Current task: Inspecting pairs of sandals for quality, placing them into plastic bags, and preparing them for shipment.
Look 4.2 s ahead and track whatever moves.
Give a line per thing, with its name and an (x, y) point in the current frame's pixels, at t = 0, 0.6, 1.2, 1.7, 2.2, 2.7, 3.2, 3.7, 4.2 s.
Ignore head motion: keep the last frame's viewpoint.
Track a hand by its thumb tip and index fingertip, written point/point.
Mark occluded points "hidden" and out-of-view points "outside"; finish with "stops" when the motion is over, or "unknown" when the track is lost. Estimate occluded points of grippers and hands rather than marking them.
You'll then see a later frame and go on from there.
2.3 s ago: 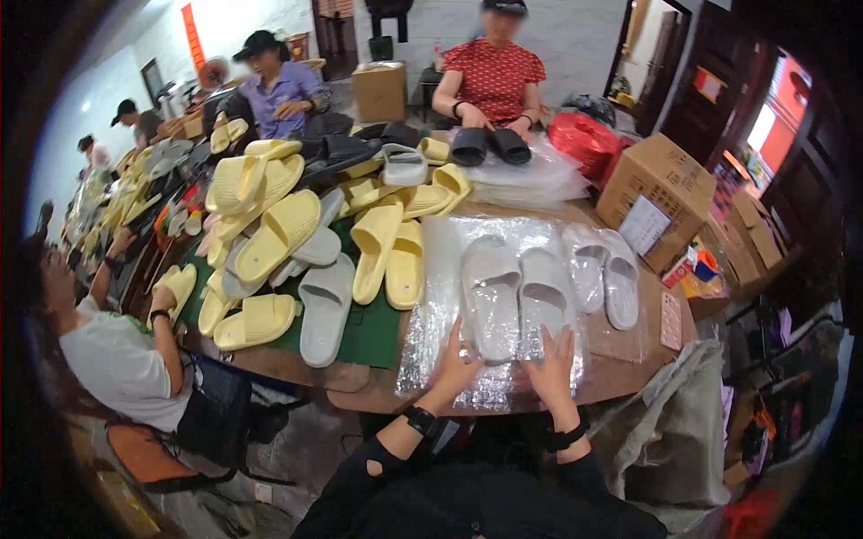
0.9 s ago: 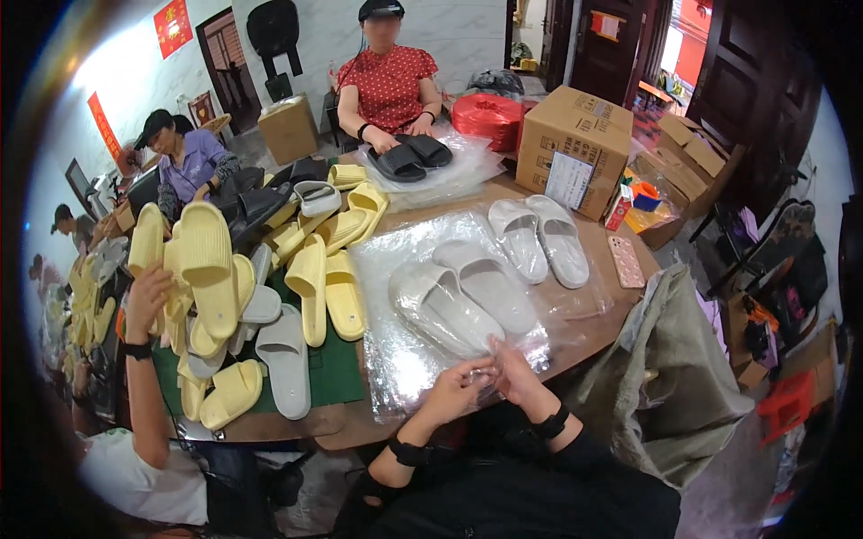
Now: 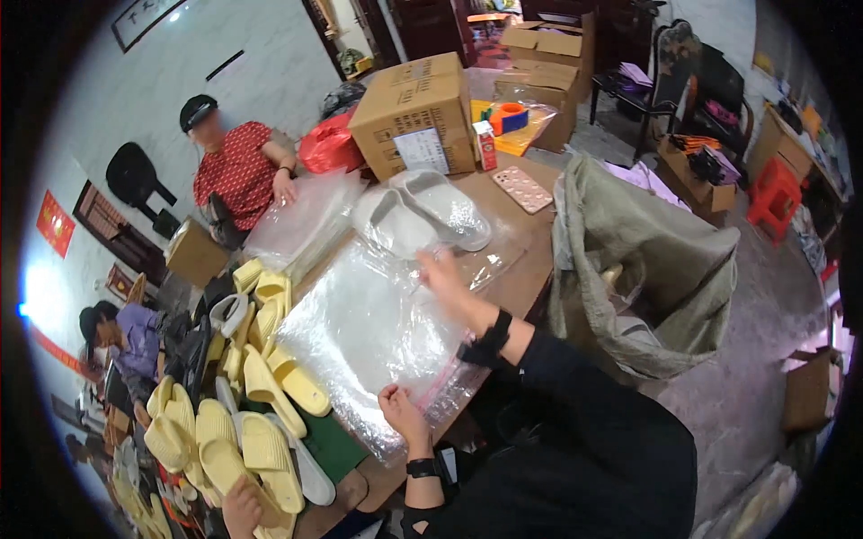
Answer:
red and white drink carton: (485, 146) (485, 146) (485, 146) (485, 146) (487, 153) (497, 134) (475, 382) (478, 428) (539, 403)
left hand: (400, 391)/(397, 387) (409, 387)/(408, 385) (422, 390)/(419, 388) (407, 406)/(404, 402) (405, 419)/(404, 415) (410, 406)/(409, 402) (417, 399)/(417, 395) (416, 402)/(417, 399) (461, 376)/(462, 373)
right hand: (416, 261)/(421, 250) (588, 537)/outside outside/(554, 533) (491, 109)/(489, 85) (483, 158)/(479, 130) (494, 134)/(505, 104) (463, 429)/(442, 382) (464, 465)/(469, 447) (637, 442)/(588, 385)

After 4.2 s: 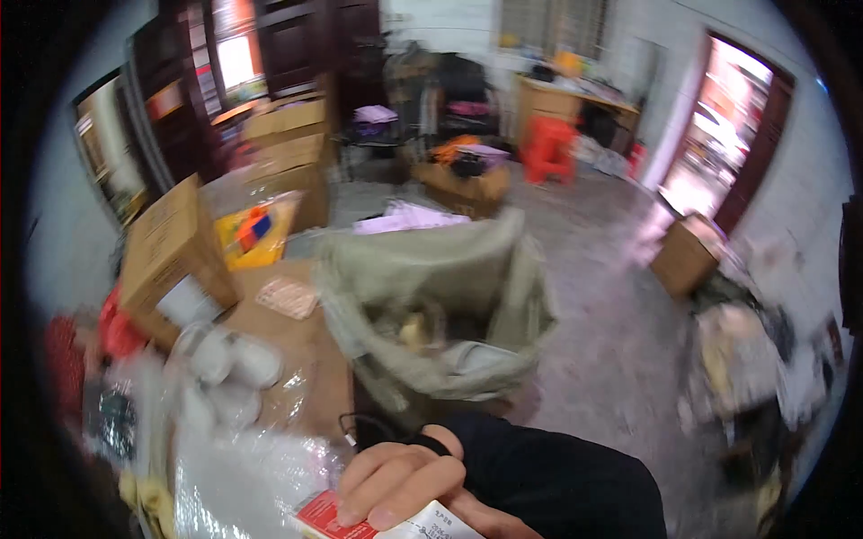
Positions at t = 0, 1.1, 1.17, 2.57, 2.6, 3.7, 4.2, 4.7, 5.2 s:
red and white drink carton: (384, 521) (433, 478) (435, 480) (311, 309) (296, 297) (244, 267) stops
right hand: (494, 518)/(394, 509) (535, 485)/(477, 452) (522, 487)/(477, 454) (311, 321)/(290, 268) (296, 307)/(291, 243) (235, 246)/(231, 234) (441, 499)/(436, 524) outside (619, 513)/(594, 535)

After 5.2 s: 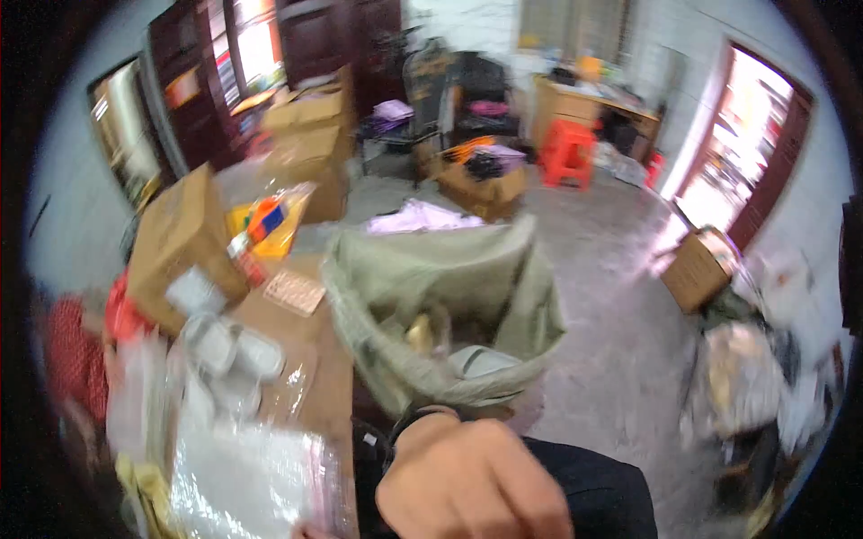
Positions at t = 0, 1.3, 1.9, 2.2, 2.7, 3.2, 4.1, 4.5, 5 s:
left hand: (316, 518)/(316, 516) (317, 515)/(313, 513) (318, 512)/(315, 510) (319, 514)/(316, 512) (317, 516)/(315, 514) (321, 500)/(314, 498) unknown

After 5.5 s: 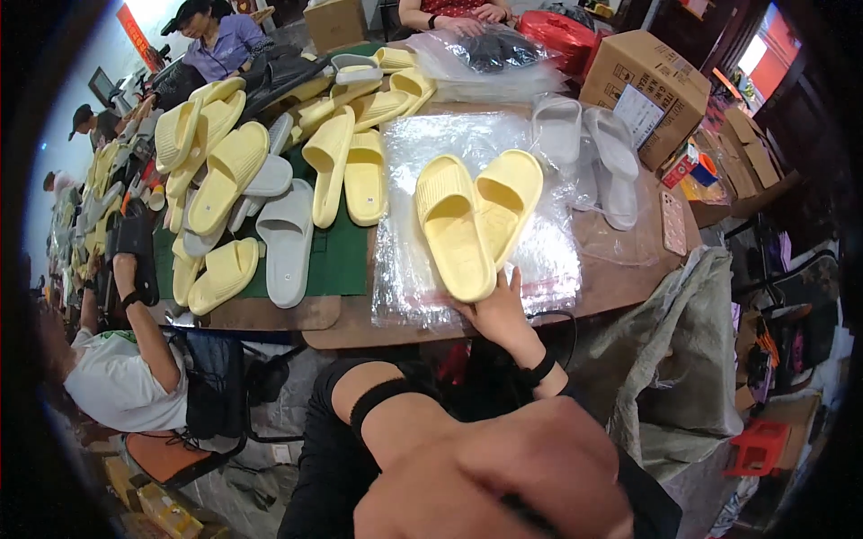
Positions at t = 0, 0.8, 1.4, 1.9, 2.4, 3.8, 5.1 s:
pair of yellow sandals: (479, 218) (479, 218) (479, 218) (479, 218) (479, 218) (489, 218) (447, 288)
left hand: outside outside outside outside (430, 325)/(439, 300) (452, 308)/(435, 272) (451, 310)/(456, 281)
right hand: (449, 304)/(455, 270) (448, 306)/(449, 274) (447, 303)/(449, 272) (442, 302)/(448, 268) (452, 312)/(452, 277) (544, 276)/(550, 256) (483, 306)/(467, 280)

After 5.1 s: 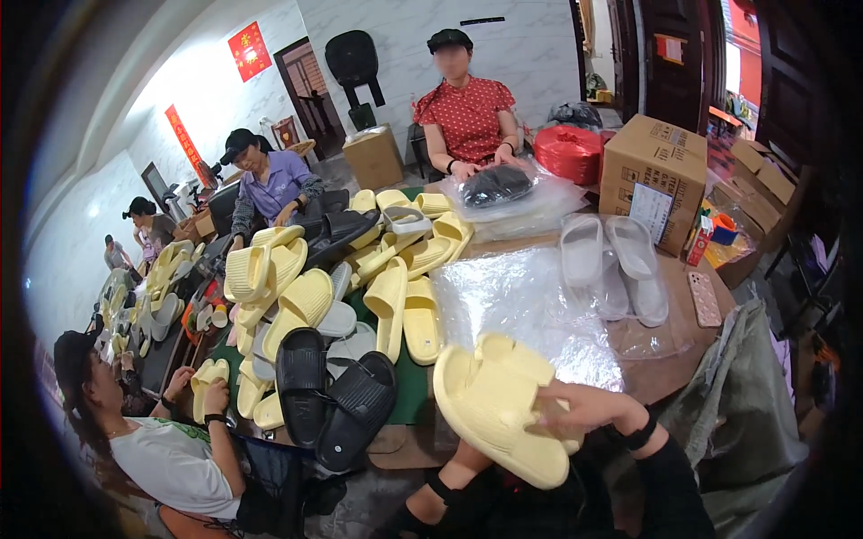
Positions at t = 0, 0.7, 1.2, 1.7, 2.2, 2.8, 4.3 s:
pair of yellow sandals: (506, 408) (537, 483) (539, 484) (545, 473) (544, 477) (533, 484) (539, 375)
clear plastic bag: (523, 321) (523, 321) (523, 321) (523, 321) (523, 321) (514, 343) (519, 346)
left hand: (511, 426)/(515, 401) (511, 426)/(520, 397) (509, 423)/(511, 382) (495, 410)/(503, 380) (495, 428)/(507, 399) (504, 407)/(502, 399) (551, 432)/(569, 400)
right hand: (537, 419)/(523, 400) (575, 485)/(547, 470) (593, 482)/(565, 474) (609, 478)/(578, 470) (610, 480)/(580, 473) (607, 489)/(578, 478) (547, 416)/(550, 389)

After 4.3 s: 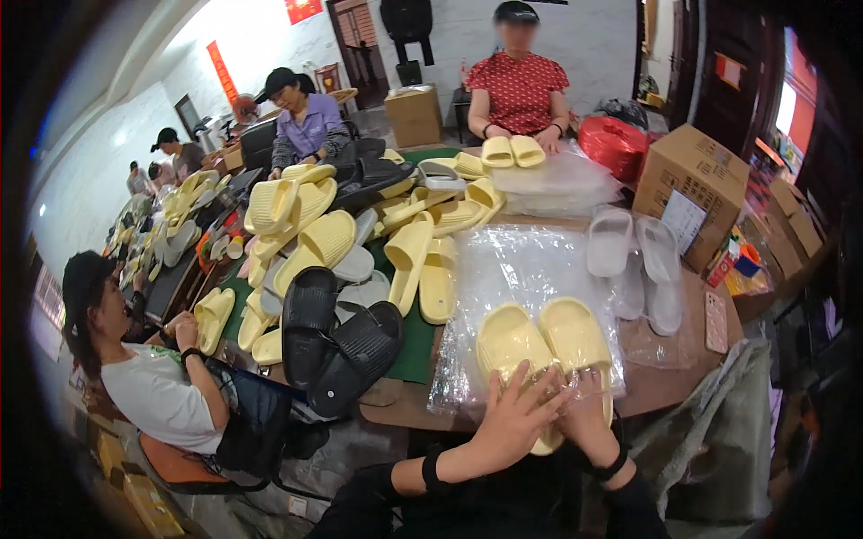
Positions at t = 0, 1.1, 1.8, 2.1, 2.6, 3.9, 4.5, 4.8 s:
pair of yellow sandals: (545, 357) (524, 333) (527, 336) (521, 325) (554, 347) (663, 241) (611, 243) (611, 243)
clear plastic bag: (529, 323) (529, 325) (538, 349) (536, 339) (565, 361) (664, 259) (614, 260) (614, 260)
left hand: (544, 418)/(569, 389) (554, 404)/(569, 379) (466, 363)/(503, 366) (496, 359)/(521, 356) (546, 401)/(555, 397) (526, 383)/(528, 362) outside outside
right hand: (543, 401)/(551, 373) (530, 434)/(535, 402) (484, 410)/(483, 390) (536, 435)/(540, 426) (573, 393)/(569, 377) (651, 288)/(649, 280) (523, 389)/(531, 373) (523, 396)/(532, 374)

